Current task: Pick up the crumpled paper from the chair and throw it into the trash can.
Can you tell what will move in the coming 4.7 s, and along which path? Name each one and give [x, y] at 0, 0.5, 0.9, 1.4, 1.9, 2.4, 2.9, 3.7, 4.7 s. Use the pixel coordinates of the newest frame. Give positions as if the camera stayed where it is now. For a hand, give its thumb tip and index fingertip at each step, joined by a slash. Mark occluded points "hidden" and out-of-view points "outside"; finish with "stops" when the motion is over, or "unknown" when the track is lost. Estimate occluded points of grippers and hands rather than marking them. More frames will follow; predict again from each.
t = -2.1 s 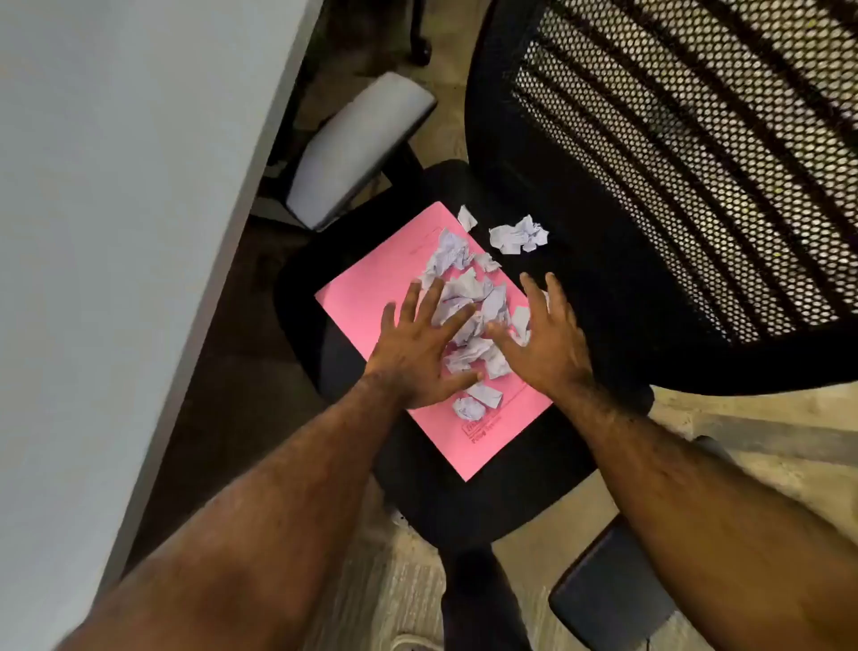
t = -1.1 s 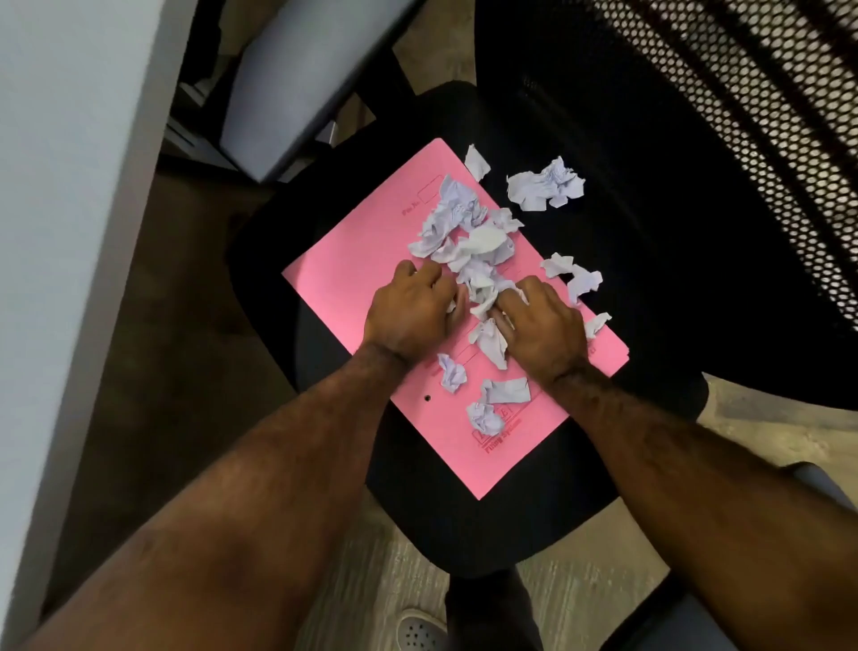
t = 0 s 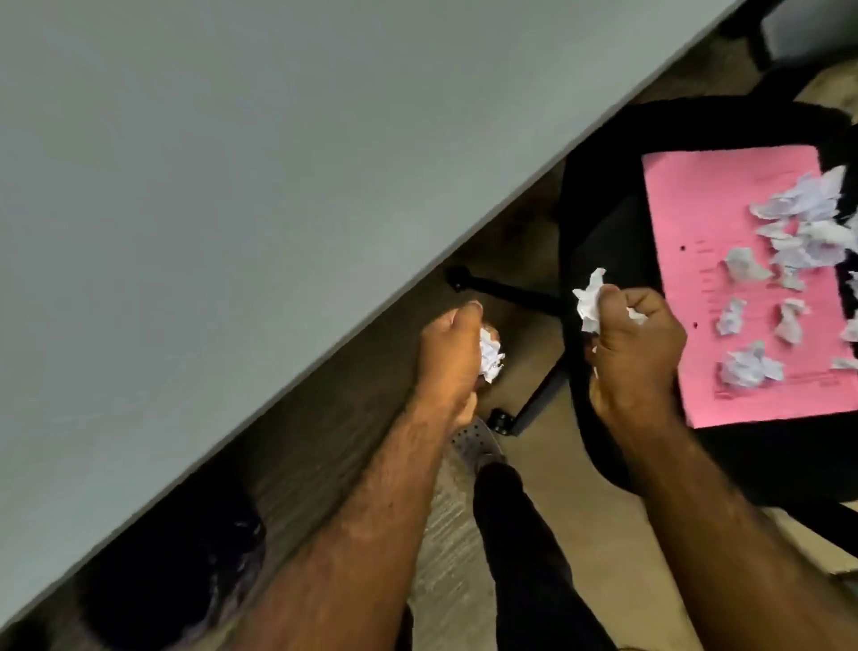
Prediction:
handful of crumpled white paper: [489, 354] [258, 539] [143, 623] [167, 582] [167, 582] hidden hidden hidden hidden
handful of crumpled white paper: [598, 302] [285, 473] [179, 564] [171, 552] [171, 552] hidden hidden hidden hidden
handful of crumpled white paper: [748, 360] [748, 360] [748, 360] [748, 360] [748, 360] [748, 360] [739, 362] [726, 364] [687, 287]
left hand: [476, 307]/[492, 329] [208, 539]/[211, 566] [83, 648]/[99, 646] outside/[108, 620] [136, 624]/[173, 613] [351, 474]/[354, 442] [706, 343]/[696, 270] [776, 385]/[772, 309] [763, 270]/[733, 294]
right hand: [599, 282]/[595, 307] [227, 507]/[231, 523] [105, 615]/[125, 609] [92, 598]/[125, 583] [110, 607]/[142, 596] [348, 445]/[353, 429] [813, 280]/[847, 251] [832, 293]/[843, 275] outside

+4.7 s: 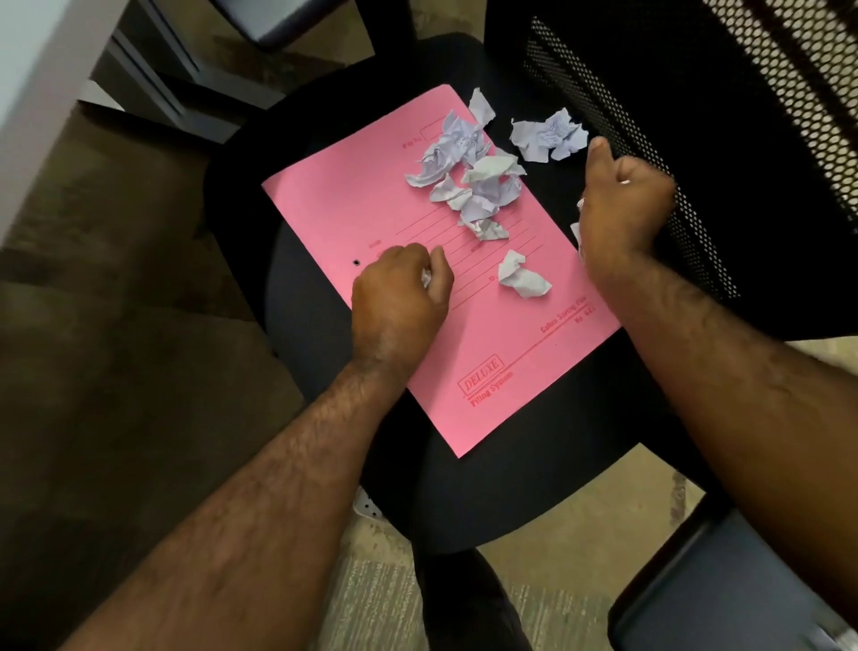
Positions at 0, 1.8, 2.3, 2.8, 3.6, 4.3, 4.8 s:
handful of crumpled white paper: [426, 278] outside hidden hidden hidden hidden hidden
handful of crumpled white paper: [585, 221] outside hidden hidden hidden hidden hidden
handful of crumpled white paper: [460, 160] [460, 160] [460, 160] [460, 160] [460, 160] [467, 175] [470, 197]

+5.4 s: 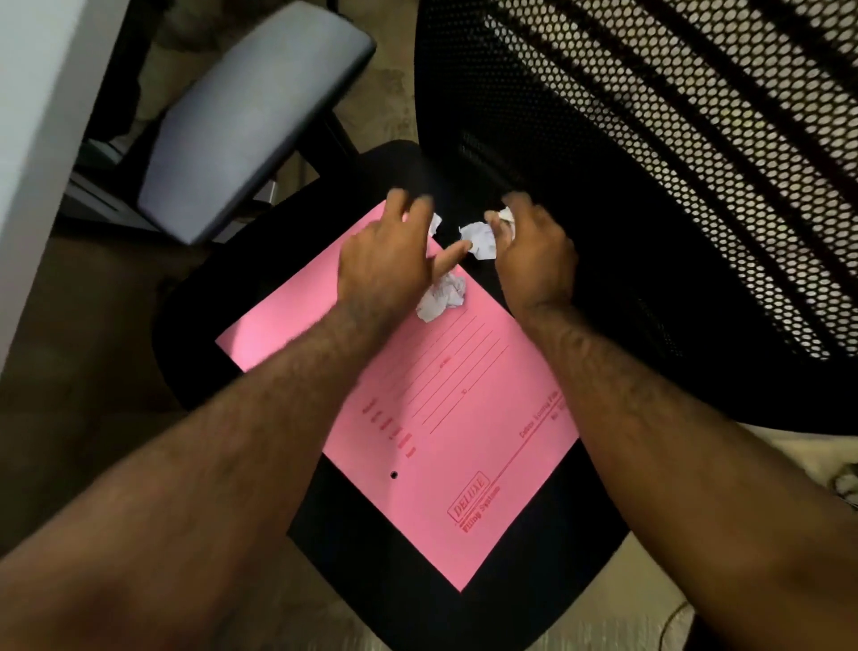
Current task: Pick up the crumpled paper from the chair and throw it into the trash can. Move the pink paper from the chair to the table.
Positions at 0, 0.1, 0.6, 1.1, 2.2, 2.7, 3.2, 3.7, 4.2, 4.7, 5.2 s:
handful of crumpled white paper: [422, 248] [424, 249] [436, 273] [467, 298] outside outside outside outside outside hidden hidden
handful of crumpled white paper: [491, 235] [495, 231] [492, 236] [542, 240] outside outside outside outside outside hidden hidden
left hand: [465, 239]/[421, 202] [472, 238]/[442, 179] [456, 241]/[430, 251] [475, 307]/[446, 297] outside outside outside outside outside outside [381, 500]/[334, 475]
right hand: [493, 209]/[510, 197] [478, 216]/[500, 199] [485, 236]/[495, 245] [542, 232]/[543, 241] outside outside outside outside outside outside/[252, 629] [507, 406]/[570, 357]

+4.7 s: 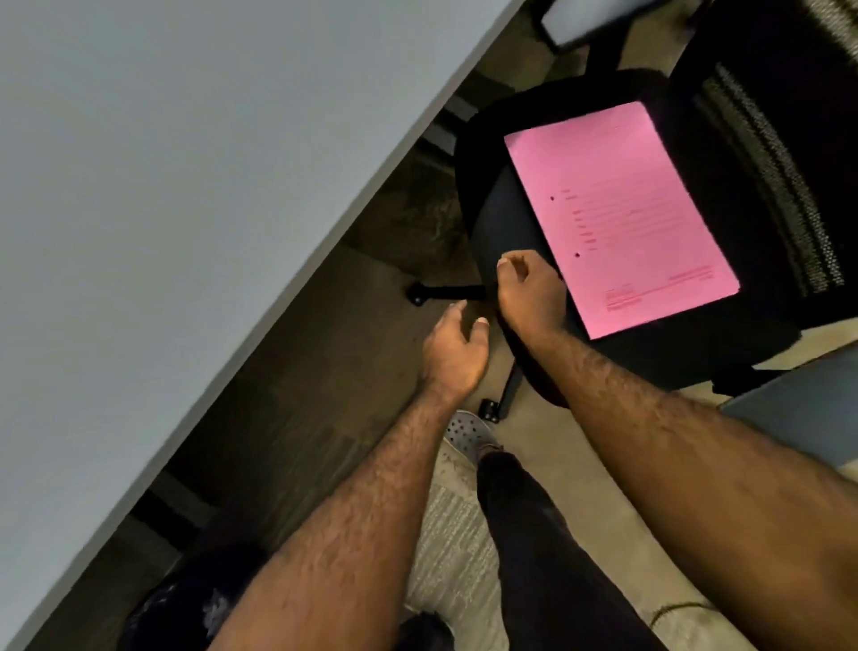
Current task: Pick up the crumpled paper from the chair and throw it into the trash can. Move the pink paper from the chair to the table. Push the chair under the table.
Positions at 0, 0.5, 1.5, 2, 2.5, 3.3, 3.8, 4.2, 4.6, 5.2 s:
pink paper folder: [621, 215] [613, 215] [693, 161] [44, 172] outside outside outside outside outside outside
left hand: [483, 318]/[464, 299] [576, 254]/[541, 243] [652, 220]/[626, 163] outside outside outside outside outside outside outside
right hand: [505, 260]/[500, 258] [673, 255]/[735, 247] outside [455, 186]/[406, 104] outside outside outside outside outside outside

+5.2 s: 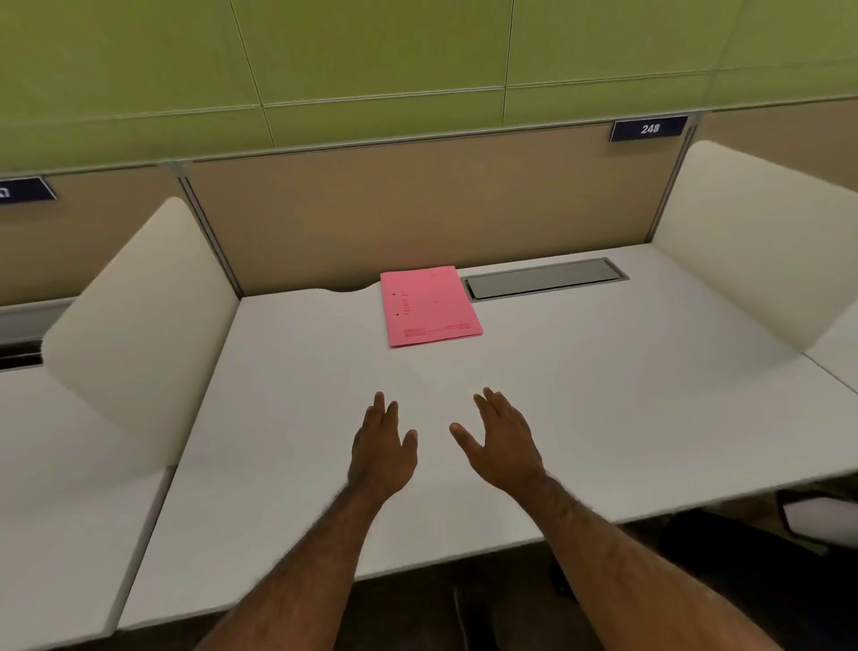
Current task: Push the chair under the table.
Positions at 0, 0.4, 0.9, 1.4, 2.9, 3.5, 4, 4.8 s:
black mesh-back office chair: [778, 564] [778, 564] [778, 564] [778, 564] outside outside outside outside
left hand: [411, 427]/[388, 399] [449, 510]/[425, 467] [697, 643]/[634, 565] outside unknown
right hand: [456, 422]/[480, 395] [510, 518]/[543, 463] outside/[816, 578] outside unknown

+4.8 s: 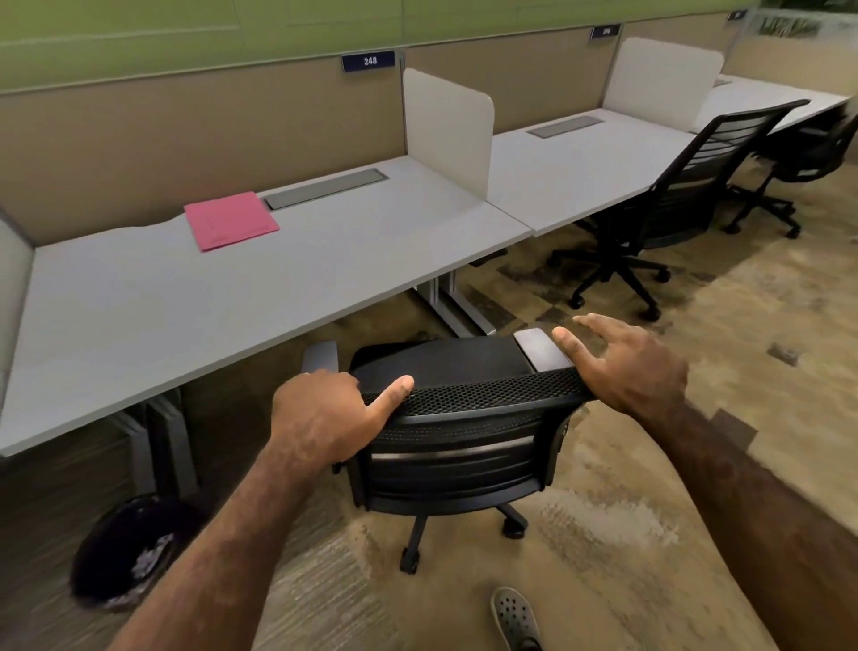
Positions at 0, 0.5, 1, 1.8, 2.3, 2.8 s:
black mesh-back office chair: [456, 436] [404, 437] [375, 423] [339, 403] [316, 382] [317, 378]
left hand: [410, 381]/[352, 418] [319, 388]/[279, 340] [271, 344]/[233, 322] [150, 271]/[130, 288] [183, 244]/[150, 223] [181, 240]/[142, 217]
right hand: [562, 327]/[581, 313] [482, 333]/[496, 286] [447, 273]/[464, 261] [398, 199]/[403, 234] [349, 191]/[353, 175] [341, 189]/[346, 170]

